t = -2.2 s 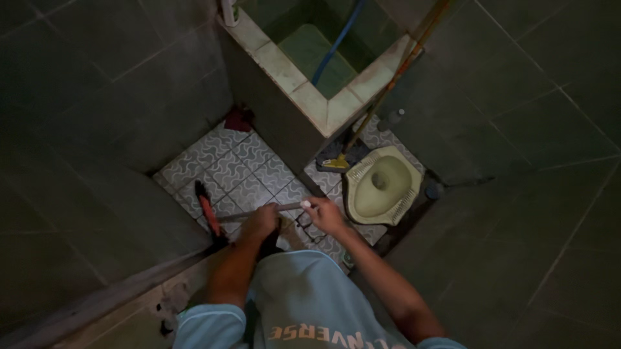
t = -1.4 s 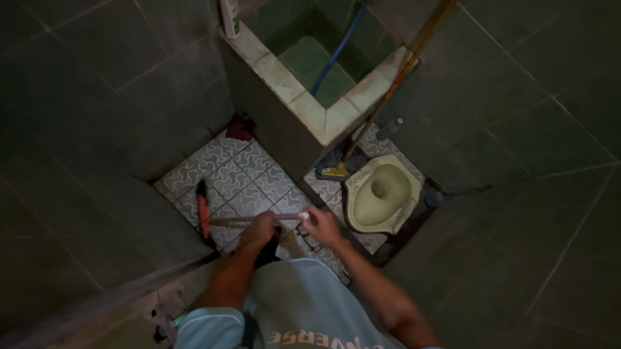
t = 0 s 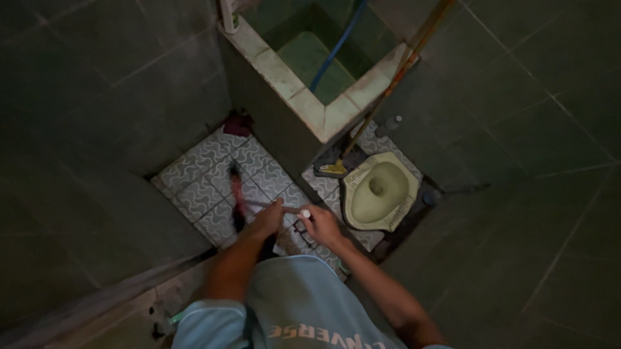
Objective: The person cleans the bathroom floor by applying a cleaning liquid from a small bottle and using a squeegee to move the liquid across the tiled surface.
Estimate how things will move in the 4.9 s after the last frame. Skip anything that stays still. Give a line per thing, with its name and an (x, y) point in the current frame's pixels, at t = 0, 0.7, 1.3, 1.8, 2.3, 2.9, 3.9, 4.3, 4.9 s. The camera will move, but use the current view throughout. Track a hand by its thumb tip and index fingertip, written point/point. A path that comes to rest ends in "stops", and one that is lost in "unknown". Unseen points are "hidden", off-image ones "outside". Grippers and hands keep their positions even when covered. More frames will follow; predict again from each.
red and black long-handled floor squeegee: (239, 198) (211, 212) (262, 197) (198, 211) (252, 196) (214, 221) (212, 191) (227, 185) (169, 194)
left hand: (281, 201)/(285, 208) (278, 222)/(276, 220) (297, 204)/(300, 201) (267, 216)/(270, 213) (295, 200)/(296, 196) (277, 209)/(273, 203) (274, 182)/(270, 182) (278, 181)/(278, 175) (245, 188)/(243, 186)
right hand: (300, 217)/(302, 211) (301, 220)/(300, 215) (317, 203)/(324, 201) (295, 219)/(295, 214) (314, 199)/(314, 195) (296, 210)/(295, 202) (292, 180)/(291, 176) (299, 167)/(299, 161) (268, 190)/(267, 183)

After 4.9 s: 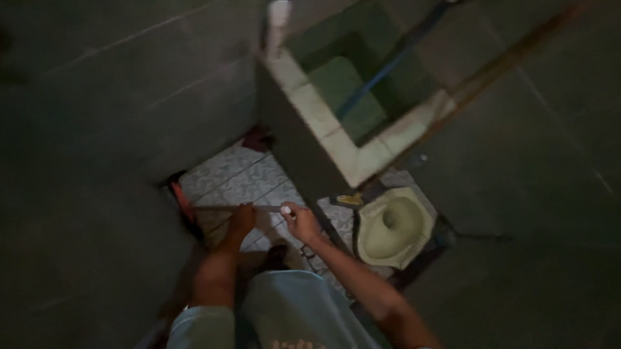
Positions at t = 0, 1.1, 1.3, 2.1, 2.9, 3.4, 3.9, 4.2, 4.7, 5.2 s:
red and black long-handled floor squeegee: (184, 206) (194, 233) (192, 234) (180, 205) (240, 174) (193, 191) (213, 188) (216, 191) (188, 196) (236, 182)
left hand: (258, 205)/(255, 202) (270, 237)/(266, 235) (270, 234)/(264, 231) (259, 198)/(252, 197) (272, 180)/(271, 177) (237, 193)/(234, 190) (261, 191)/(261, 187) (270, 193)/(269, 189) (251, 199)/(251, 195) (271, 198)/(270, 192)
right hand: (283, 212)/(283, 205) (303, 237)/(304, 232) (287, 237)/(291, 231) (280, 192)/(279, 186) (282, 179)/(282, 168) (259, 187)/(258, 179) (282, 185)/(280, 178) (300, 184)/(299, 179) (278, 201)/(276, 192) (287, 192)/(288, 184)

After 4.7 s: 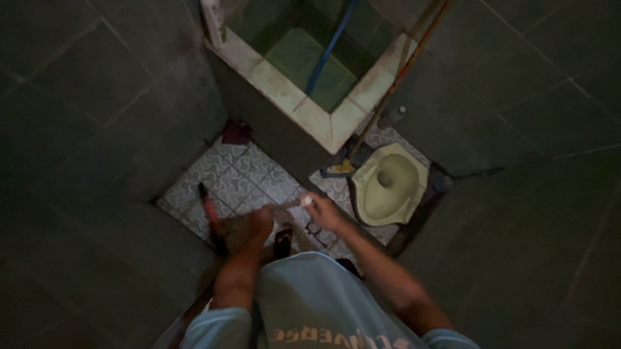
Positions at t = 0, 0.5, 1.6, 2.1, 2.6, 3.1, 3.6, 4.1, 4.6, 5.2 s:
red and black long-handled floor squeegee: (213, 216) (257, 193) (229, 206) (207, 232) (254, 218) (171, 228) (255, 205) (203, 188) (190, 178) (284, 197)
left hand: (273, 206)/(272, 202) (292, 201)/(290, 195) (284, 200)/(283, 194) (275, 204)/(266, 203) (308, 208)/(302, 202) (247, 219)/(243, 217) (304, 207)/(307, 203) (270, 198)/(274, 183) (244, 201)/(243, 190) (317, 224)/(319, 220)
right hand: (304, 205)/(300, 196) (313, 195)/(312, 186) (312, 192)/(311, 186) (286, 197)/(285, 193) (327, 195)/(327, 191) (273, 231)/(273, 222) (319, 211)/(323, 204) (293, 206)/(291, 199) (267, 226)/(259, 215) (345, 238)/(346, 227)

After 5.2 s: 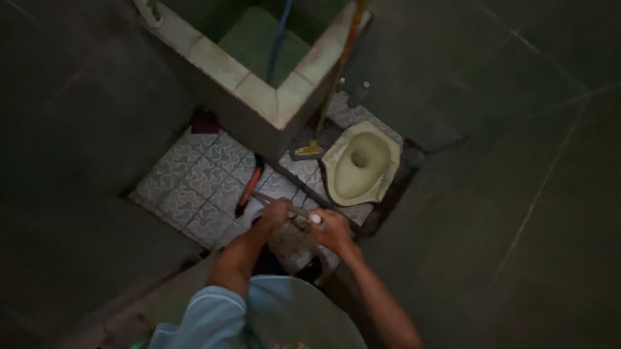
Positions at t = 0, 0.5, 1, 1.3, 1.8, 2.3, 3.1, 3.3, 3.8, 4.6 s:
red and black long-handled floor squeegee: (250, 187) (220, 173) (192, 190) (234, 188) (223, 186) (169, 183) (260, 193) (241, 187) (153, 163) (247, 180)
left hand: (291, 209)/(293, 205) (263, 205)/(268, 202) (246, 200)/(244, 192) (288, 212)/(288, 207) (281, 218)/(283, 216) (229, 202)/(228, 196) (306, 216)/(306, 211) (290, 211)/(291, 207) (212, 189)/(213, 183) (307, 210)/(307, 209)
right hand: (311, 221)/(312, 211) (293, 221)/(293, 215) (264, 208)/(259, 202) (311, 216)/(307, 206) (313, 234)/(311, 225) (244, 217)/(239, 204) (328, 220)/(327, 211) (317, 217)/(315, 210) (234, 198)/(232, 194) (333, 216)/(339, 218)

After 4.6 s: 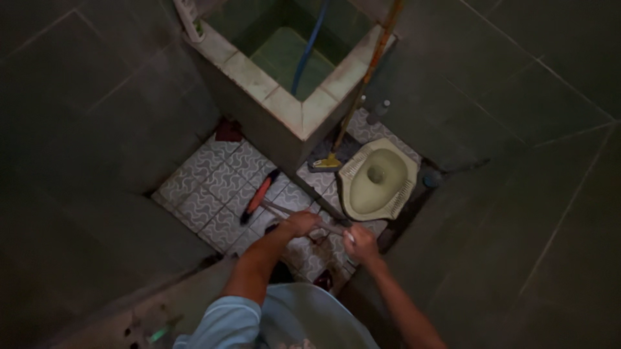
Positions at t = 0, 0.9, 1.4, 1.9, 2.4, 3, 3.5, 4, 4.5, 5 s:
red and black long-handled floor squeegee: (259, 196) (222, 206) (226, 207) (176, 194) (257, 209) (156, 203) (243, 214) (213, 225) (205, 220) (260, 216)
left hand: (318, 227)/(318, 225) (291, 218)/(286, 211) (286, 233)/(288, 230) (247, 204)/(249, 201) (307, 238)/(309, 233) (223, 225)/(222, 222) (287, 219)/(290, 217) (278, 228)/(277, 226) (273, 226)/(271, 225) (300, 226)/(299, 223)
right hand: (344, 234)/(350, 236) (304, 225)/(303, 222) (307, 238)/(309, 236) (268, 210)/(270, 206) (330, 241)/(335, 238) (238, 236)/(239, 227) (306, 220)/(306, 216) (308, 233)/(307, 231) (287, 235)/(285, 228) (324, 221)/(324, 221)

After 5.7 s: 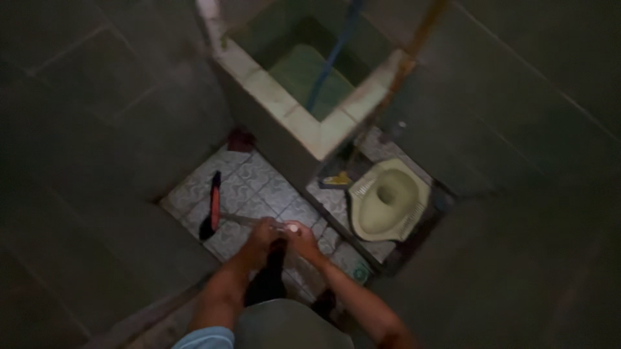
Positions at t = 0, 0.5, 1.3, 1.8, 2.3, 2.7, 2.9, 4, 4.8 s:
red and black long-handled floor squeegee: (214, 207) (254, 224) (220, 203) (271, 217) (191, 202) (237, 203) (251, 203) (254, 209) (208, 193)
left hand: (284, 223)/(282, 219) (325, 249)/(325, 243) (274, 220)/(271, 209) (315, 230)/(315, 221) (252, 214)/(250, 209) (284, 222)/(286, 218) (294, 227)/(298, 221) (306, 238)/(306, 230) (262, 210)/(259, 197)
right hand: (285, 226)/(282, 221) (347, 249)/(344, 244) (292, 221)/(293, 217) (333, 232)/(332, 228) (271, 237)/(269, 228) (312, 225)/(312, 221) (331, 232)/(332, 230) (328, 238)/(332, 235) (268, 215)/(270, 210)

